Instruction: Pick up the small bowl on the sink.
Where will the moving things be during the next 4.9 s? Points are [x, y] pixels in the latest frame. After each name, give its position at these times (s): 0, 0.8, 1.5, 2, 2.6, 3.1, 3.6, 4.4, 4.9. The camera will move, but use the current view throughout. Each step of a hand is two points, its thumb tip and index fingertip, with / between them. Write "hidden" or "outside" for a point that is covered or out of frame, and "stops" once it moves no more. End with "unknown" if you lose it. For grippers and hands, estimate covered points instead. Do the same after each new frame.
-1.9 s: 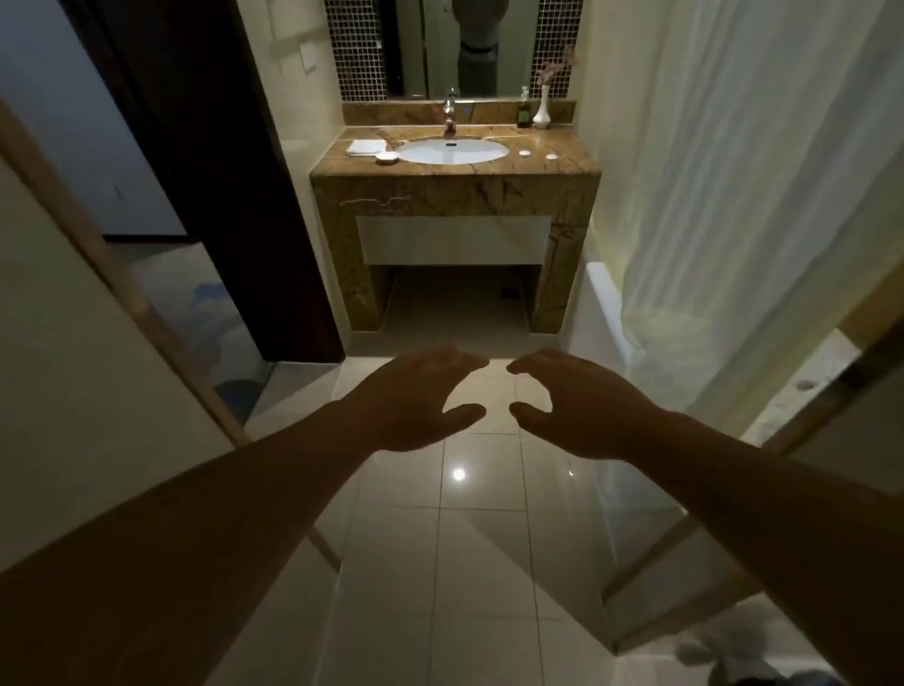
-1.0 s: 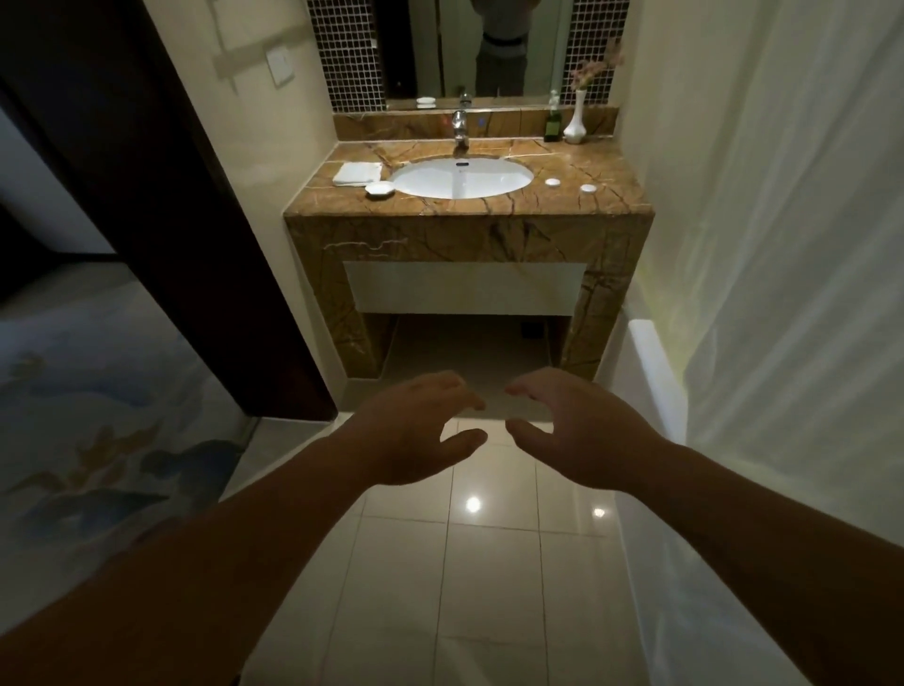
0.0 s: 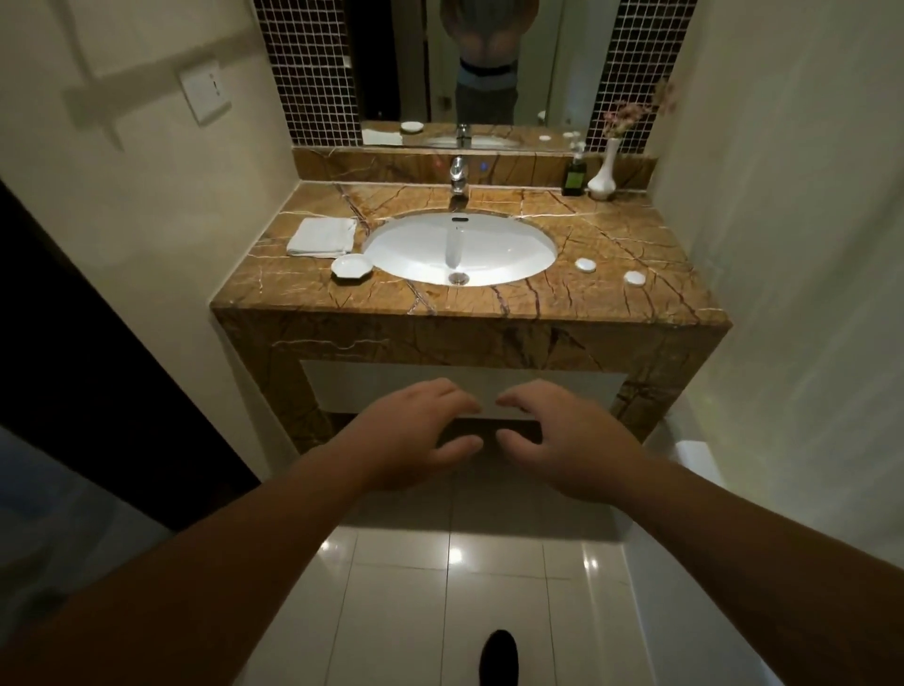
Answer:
small white shell-shaped bowl: [352, 267] [352, 267] [352, 267] [352, 267] [355, 267] [367, 258] [403, 241] [414, 217] [399, 212]
left hand: [481, 437]/[483, 400] [452, 265]/[456, 244] [421, 237]/[419, 223] [358, 251]/[354, 232] [356, 279]/[356, 245] [368, 265]/[369, 235] [396, 242]/[406, 216] [417, 224]/[413, 195] [404, 219]/[391, 188]
right hand: [491, 430]/[491, 393] [456, 257]/[453, 237] [434, 222]/[431, 212] [380, 228]/[375, 222] [369, 239]/[367, 234] [386, 234]/[384, 229] [425, 221]/[427, 216] [430, 212]/[434, 211] [413, 207]/[409, 207]

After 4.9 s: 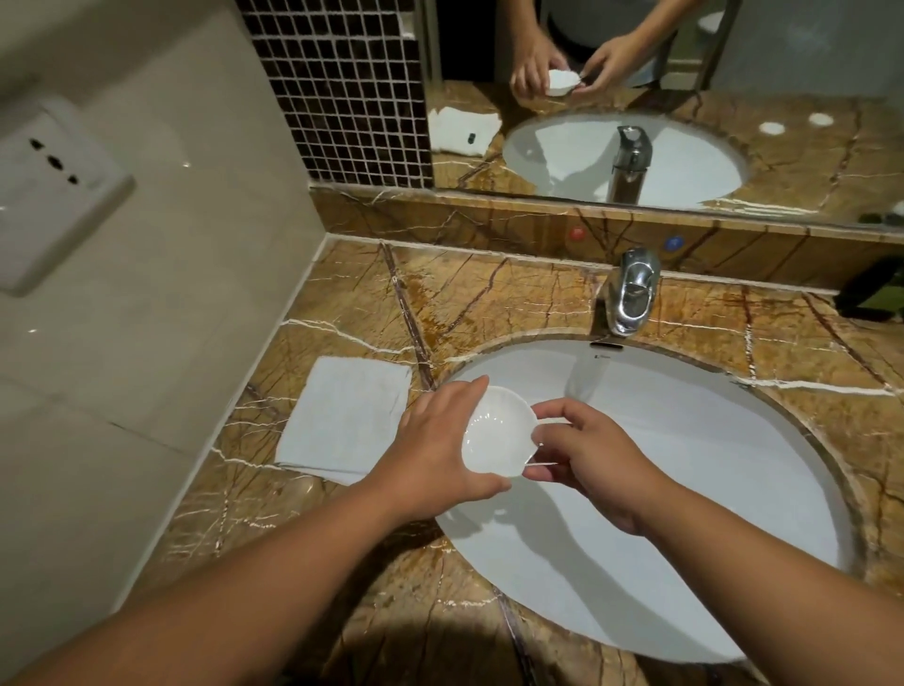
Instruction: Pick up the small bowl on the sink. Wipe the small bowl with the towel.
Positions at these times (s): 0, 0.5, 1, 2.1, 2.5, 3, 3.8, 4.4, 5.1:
small white shell-shaped bowl: [499, 431] [471, 427] [476, 416] hidden hidden [523, 380] [523, 390] [523, 398] [515, 388]
white folded towel: [345, 417] [345, 417] [345, 409] [467, 390] [474, 415] [485, 377] [488, 407] [500, 375] [497, 386]
left hand: [512, 478]/[485, 372] [480, 452]/[453, 371] [379, 434]/[365, 420] [453, 365]/[453, 340] [469, 388]/[472, 360] [471, 350]/[470, 326] [487, 379]/[491, 353] [489, 344]/[500, 308] [493, 367]/[503, 361]
right hand: [535, 434]/[524, 422] [506, 428]/[492, 416] [511, 417]/[500, 403] [503, 380]/[480, 365] [519, 424]/[479, 398] [526, 392]/[489, 362] [532, 392]/[504, 398] [534, 384]/[502, 376] [540, 393]/[499, 369]

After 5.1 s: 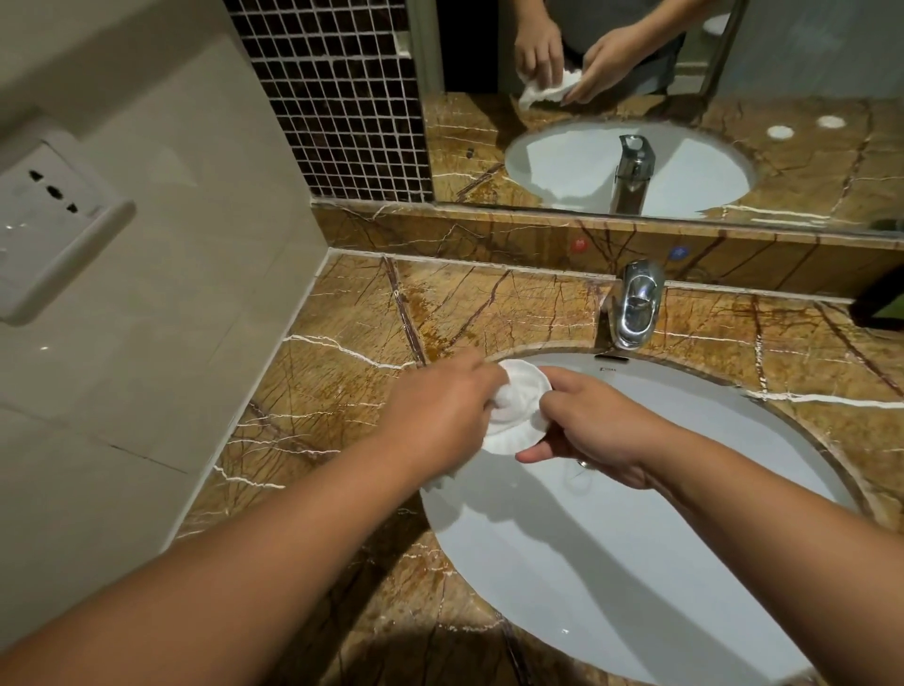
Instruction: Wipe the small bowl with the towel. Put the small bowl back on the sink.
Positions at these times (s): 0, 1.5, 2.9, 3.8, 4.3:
small white shell-shaped bowl: [514, 407] [484, 412] [482, 429] [708, 459] [794, 404]
white folded towel: [494, 407] [452, 414] [379, 426] stops
left hand: [492, 386]/[502, 380] [442, 346]/[487, 363] [368, 447]/[370, 432] [661, 415]/[681, 427] [748, 404]/[756, 395]
right hand: [540, 412]/[498, 388] [521, 398]/[491, 385] [529, 425]/[499, 405] [767, 451]/[746, 426] [856, 408]/[837, 397]

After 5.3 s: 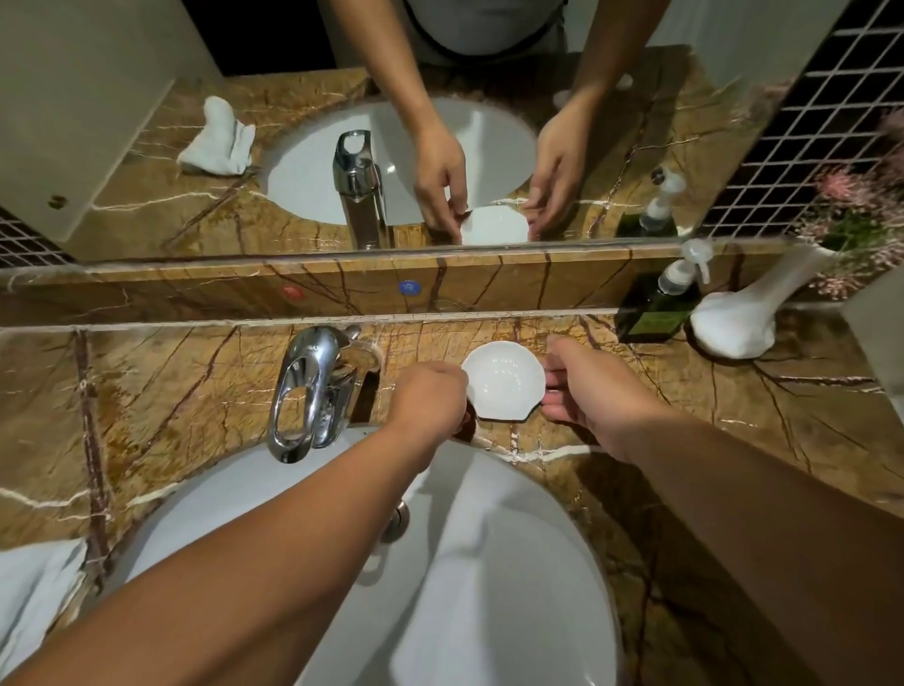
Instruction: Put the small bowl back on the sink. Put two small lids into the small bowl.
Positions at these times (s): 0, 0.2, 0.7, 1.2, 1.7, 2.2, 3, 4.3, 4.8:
small round white lid: outside outside outside outside outside outside outside [552, 567] [498, 427]
small round white lid: hidden hidden hidden outside outside outside outside [695, 633] [608, 474]
left hand: [446, 379]/[472, 381] [449, 382]/[467, 386] [468, 411]/[470, 410] [577, 614]/[570, 568] outside outside outside [569, 615]/[568, 540] [507, 445]/[493, 416]
right hand: [550, 342]/[536, 365] [549, 340]/[537, 362] [585, 394]/[573, 410] [771, 659]/[738, 662] outside outside outside [681, 661]/[672, 590] [599, 492]/[599, 431]

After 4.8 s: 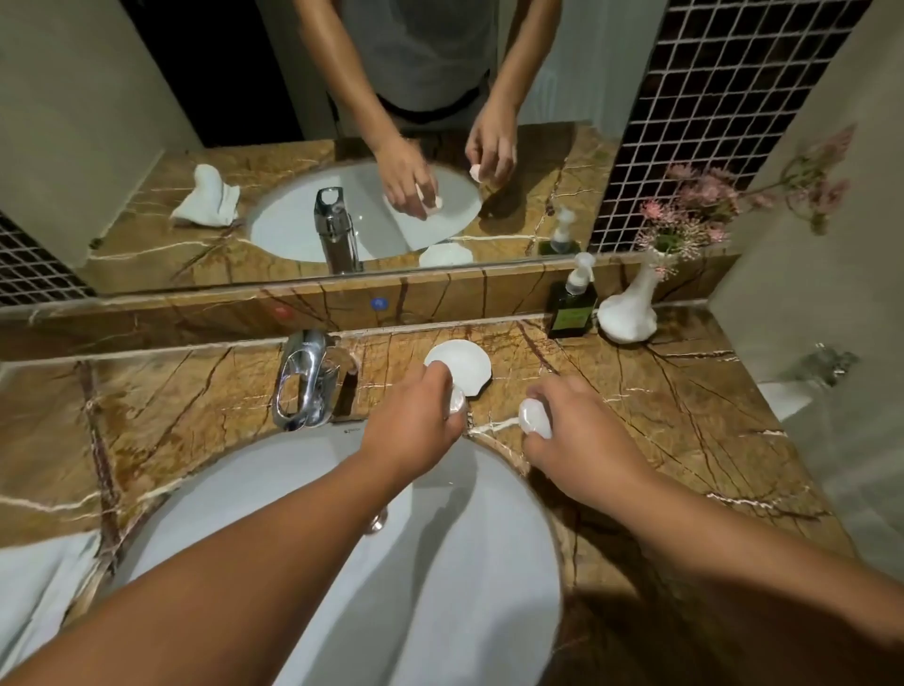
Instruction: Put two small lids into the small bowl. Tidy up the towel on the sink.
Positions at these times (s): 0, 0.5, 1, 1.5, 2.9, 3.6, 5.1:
small round white lid: [455, 400] [464, 367] [468, 368] [433, 364] [431, 369] hidden hidden
small round white lid: [534, 417] [523, 396] [517, 385] [457, 359] [446, 367] [454, 364] [454, 364]
left hand: [461, 408]/[449, 387] [463, 370]/[457, 360] [472, 370]/[461, 360] [434, 362]/[431, 345] [429, 367]/[430, 352] [437, 373]/[431, 344] [57, 502]/[29, 373]
right hand: [527, 429]/[525, 387] [519, 402]/[515, 368] [511, 392]/[507, 357] [457, 365]/[450, 332] [446, 373]/[441, 346] [476, 375]/[474, 351] [58, 523]/[116, 381]

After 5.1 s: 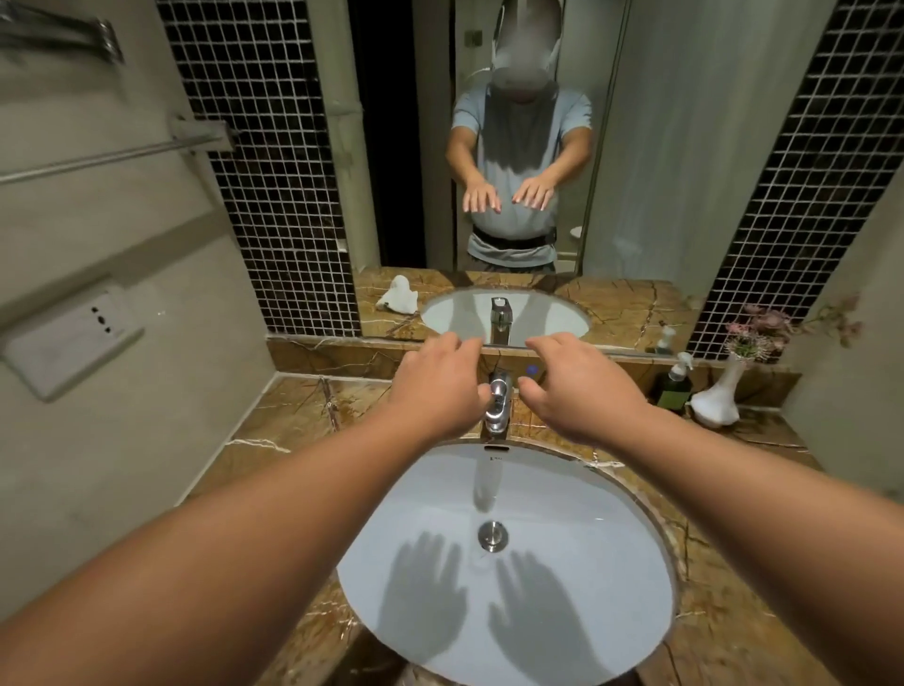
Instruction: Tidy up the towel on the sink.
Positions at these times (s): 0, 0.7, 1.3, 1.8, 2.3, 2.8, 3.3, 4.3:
white folded towel: [299, 511] [299, 511] [293, 527] [281, 522] [274, 515] [270, 506] [266, 510] [276, 524]
left hand: [490, 376]/[479, 330] [277, 494]/[278, 460] [273, 497]/[265, 502] [250, 492]/[255, 460] [280, 510]/[274, 506] [292, 540]/[287, 527] [262, 518]/[258, 507] [218, 517]/[243, 496]
right hand: [516, 372]/[525, 333] [345, 465]/[356, 435] [307, 501]/[329, 492] [303, 489]/[337, 473] [311, 500]/[333, 502] [301, 526]/[303, 523] [304, 499]/[304, 512] [321, 494]/[321, 497]

